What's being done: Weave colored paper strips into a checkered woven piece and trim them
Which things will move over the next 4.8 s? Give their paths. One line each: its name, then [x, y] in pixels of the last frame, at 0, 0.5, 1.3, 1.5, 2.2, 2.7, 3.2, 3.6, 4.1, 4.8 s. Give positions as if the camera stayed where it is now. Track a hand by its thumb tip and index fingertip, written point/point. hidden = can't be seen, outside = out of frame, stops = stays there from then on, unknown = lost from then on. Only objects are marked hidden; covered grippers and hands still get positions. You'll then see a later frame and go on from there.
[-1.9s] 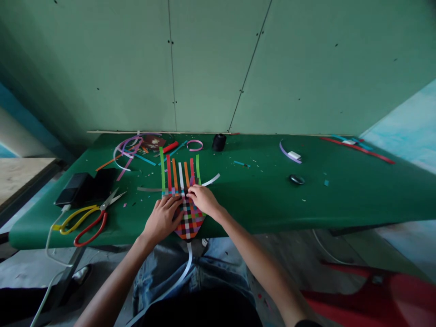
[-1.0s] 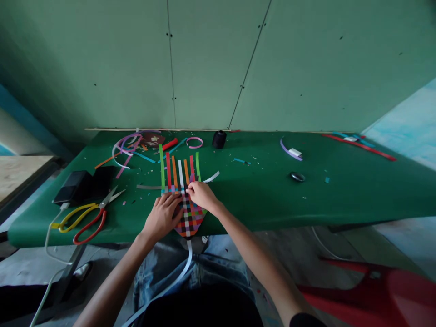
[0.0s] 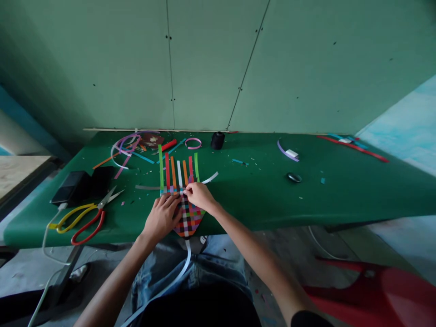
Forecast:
right hand: [184, 191]/[185, 194] [186, 191]/[187, 195] [186, 196]/[188, 196] [185, 201]/[186, 199] [189, 199]/[187, 201] [189, 199]/[187, 201] [188, 206]/[188, 207] [190, 218]/[189, 219] [189, 215]/[193, 212] [187, 204]/[190, 202]

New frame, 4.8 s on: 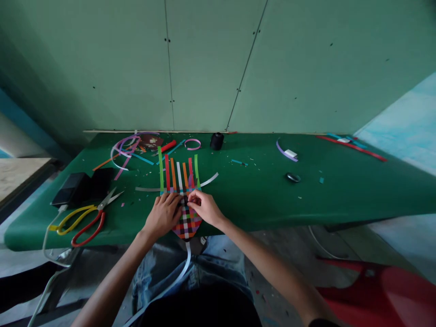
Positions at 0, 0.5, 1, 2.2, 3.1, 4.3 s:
right hand: [187, 205]/[190, 203] [187, 204]/[187, 196] [190, 207]/[181, 203] [188, 200]/[183, 197] stops

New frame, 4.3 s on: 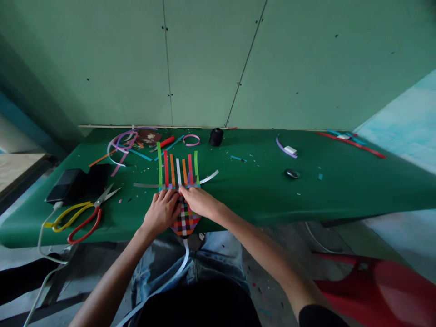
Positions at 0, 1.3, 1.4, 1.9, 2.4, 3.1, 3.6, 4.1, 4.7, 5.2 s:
multicolored checkered woven strip piece: [180, 201] [180, 201] [181, 200] [181, 201] [180, 200] [181, 200] [181, 200] [180, 200] [179, 192] [179, 191]
right hand: [189, 197]/[180, 195] [189, 210]/[185, 212] [189, 211]/[186, 212] [187, 217]/[187, 211] [191, 212]/[186, 212] [189, 216]/[185, 213] [191, 215]/[184, 212] [190, 213]/[185, 210] [187, 205]/[182, 203] [185, 202]/[183, 203]

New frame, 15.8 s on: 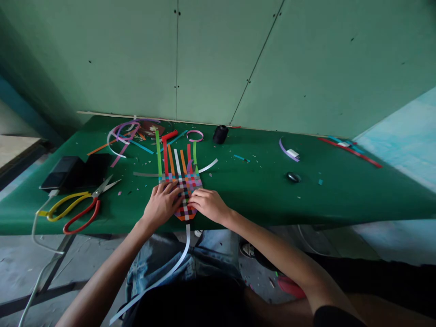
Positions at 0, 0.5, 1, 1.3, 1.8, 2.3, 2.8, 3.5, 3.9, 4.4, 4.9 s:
multicolored checkered woven strip piece: [181, 187] [181, 187] [181, 187] [180, 187] [181, 187] [182, 187] [183, 188] [180, 198] [180, 203] [177, 201] [173, 201]
left hand: [182, 196]/[184, 190] [183, 197]/[184, 190] [183, 197]/[184, 190] [183, 197]/[184, 190] [183, 197]/[185, 190] [183, 197]/[185, 189] [179, 205]/[192, 199] [184, 233]/[185, 232] [188, 232]/[190, 233] [188, 232]/[190, 236] [187, 231]/[188, 233]
right hand: [189, 202]/[189, 203] [190, 200]/[189, 203] [188, 200]/[192, 201] [187, 201]/[190, 203] [189, 202]/[191, 204] [193, 204]/[192, 204] [196, 208]/[190, 206] [190, 223]/[186, 220] [191, 223]/[192, 227] [189, 226]/[191, 228] [188, 225]/[188, 226]

